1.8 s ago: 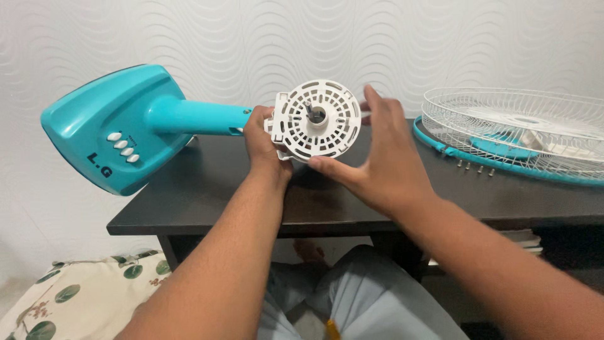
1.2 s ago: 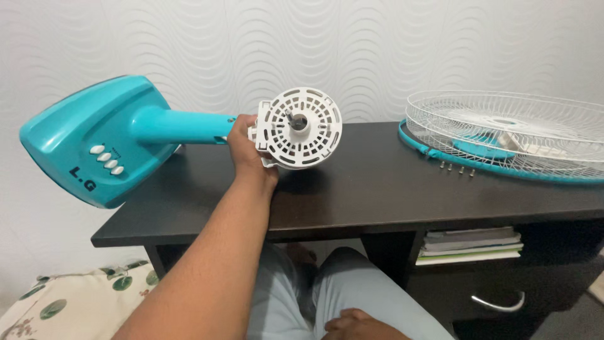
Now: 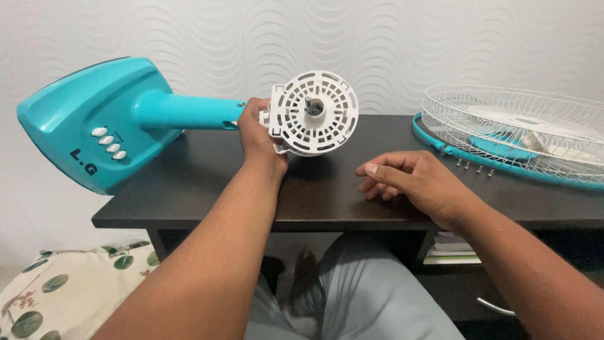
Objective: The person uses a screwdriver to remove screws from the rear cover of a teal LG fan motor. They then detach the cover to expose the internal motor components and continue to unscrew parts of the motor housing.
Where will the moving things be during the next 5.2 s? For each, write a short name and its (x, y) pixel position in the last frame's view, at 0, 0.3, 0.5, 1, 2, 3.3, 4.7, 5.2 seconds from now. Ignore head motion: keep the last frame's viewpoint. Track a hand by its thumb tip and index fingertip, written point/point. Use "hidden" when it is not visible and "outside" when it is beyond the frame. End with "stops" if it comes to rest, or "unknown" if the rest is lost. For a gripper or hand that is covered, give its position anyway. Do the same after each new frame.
teal LG fan body with motor: (175, 111) (176, 120) (175, 127) (176, 137) (179, 133) (240, 96) (245, 97) (244, 99)
white round slotted motor cover: (315, 112) (315, 114) (312, 114) (310, 107) (309, 107) (358, 116) (408, 112) (519, 91)
white cup-shaped motor housing: hidden hidden hidden hidden (306, 148) (334, 150) (355, 126) (356, 127)
left hand: (265, 102)/(275, 98) (264, 106)/(276, 104) (263, 105)/(274, 102) (261, 103)/(275, 98) (265, 103)/(280, 98) (315, 96)/(328, 98) (315, 133)/(311, 140) (317, 136)/(311, 143)
right hand: (366, 166)/(360, 175) (366, 172)/(359, 179) (362, 174)/(357, 181) (360, 176)/(358, 182) (361, 169)/(360, 179) (342, 137)/(383, 106) (433, 122)/(425, 106) (551, 80)/(556, 85)

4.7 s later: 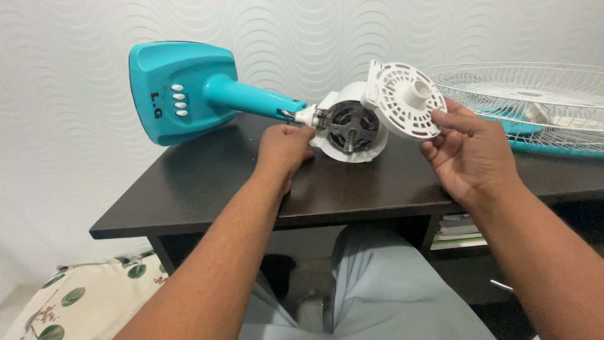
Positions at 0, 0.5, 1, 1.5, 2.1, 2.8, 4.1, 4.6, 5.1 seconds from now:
white round slotted motor cover: (408, 99) (533, 67) (548, 122) stops
yellow screwdriver: hidden hidden hidden hidden hidden hidden (344, 287) (427, 240) (538, 160)
left hand: (312, 129)/(308, 136) (314, 132)/(308, 139) (291, 144)/(301, 138) (321, 277)/(335, 278) (308, 263)/(307, 271) (331, 269)/(326, 271) (331, 267)/(327, 266) (360, 235)/(381, 227) (316, 138)/(304, 105)
right hand: (436, 108)/(426, 92) (561, 56)/(567, 60) (550, 53)/(568, 54) (507, 101)/(512, 102) (461, 132)/(465, 136) (401, 153)/(405, 154) (471, 175)/(474, 172) (497, 206)/(455, 218) (573, 174)/(573, 170)

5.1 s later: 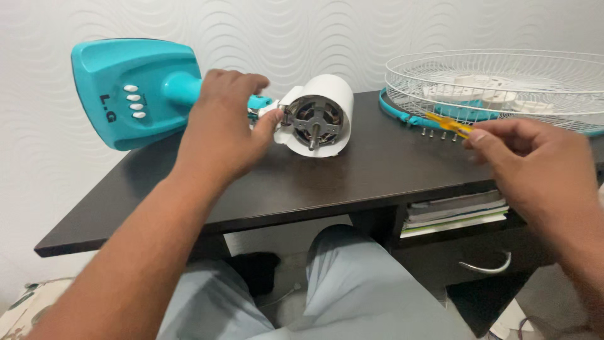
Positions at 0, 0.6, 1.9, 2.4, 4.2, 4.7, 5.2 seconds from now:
teal LG fan body with motor: (189, 91) (184, 84) (148, 77) (149, 67) (147, 74) (146, 76) (150, 82)
white cup-shaped motor housing: (321, 111) (321, 111) (312, 104) (312, 93) hidden hidden (524, 54)
yellow screwdriver: (453, 127) (393, 138) (397, 134) stops
left hand: (276, 116)/(264, 86) (299, 110)/(271, 106) (235, 104)/(243, 83) (238, 107)/(250, 76) (240, 112)/(246, 81) (234, 114)/(241, 74) (226, 117)/(235, 86)
right hand: (477, 136)/(480, 135) (393, 147)/(408, 135) (331, 88)/(318, 112) (333, 88)/(338, 94) unknown

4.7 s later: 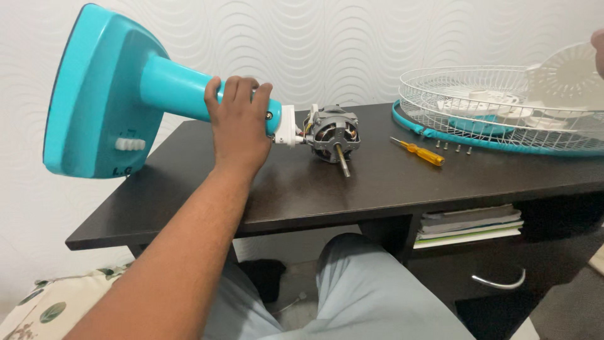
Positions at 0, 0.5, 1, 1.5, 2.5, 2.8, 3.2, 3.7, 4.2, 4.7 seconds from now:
teal LG fan body with motor: (181, 90) (184, 95) (178, 102) (196, 107) (242, 93) (265, 92) (265, 91) (270, 94) (270, 94) (281, 95)
left hand: (260, 126)/(268, 89) (251, 129)/(262, 99) (254, 130)/(259, 104) (271, 139)/(274, 108) (273, 126)/(262, 108) (281, 118)/(285, 127) (295, 163)/(296, 125) (284, 172)/(293, 125) (278, 171)/(293, 128) (277, 177)/(283, 154)

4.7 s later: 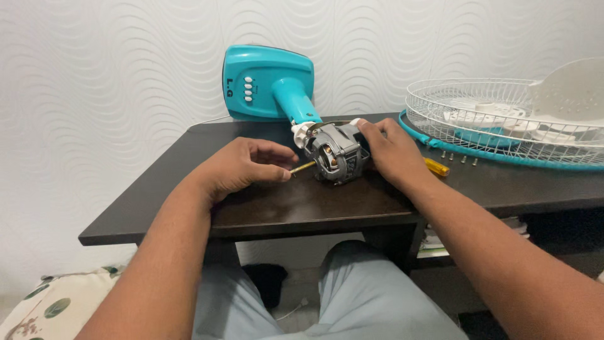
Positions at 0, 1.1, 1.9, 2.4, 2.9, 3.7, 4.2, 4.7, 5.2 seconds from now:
left hand: (287, 177)/(294, 156) (301, 166)/(293, 169) (296, 173)/(305, 153) (292, 168)/(299, 145) (295, 165)/(296, 153) (289, 162)/(283, 171) (297, 164)/(298, 165) (297, 158)/(293, 177) (301, 173)/(299, 175)

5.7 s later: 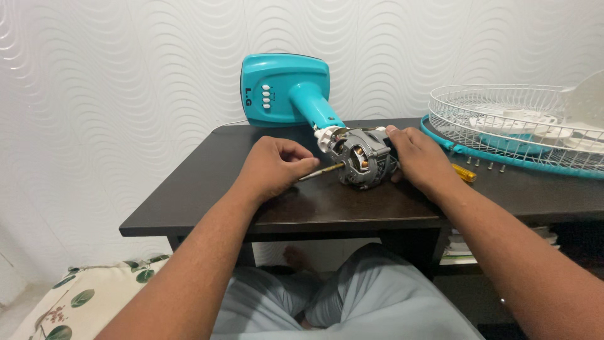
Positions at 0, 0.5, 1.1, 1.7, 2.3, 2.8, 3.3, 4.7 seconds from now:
left hand: (316, 167)/(309, 165) (308, 154)/(313, 147) (323, 166)/(322, 165) (294, 158)/(293, 148) (318, 164)/(320, 158) (320, 151)/(328, 160) (317, 157)/(319, 166) (317, 155)/(318, 170)

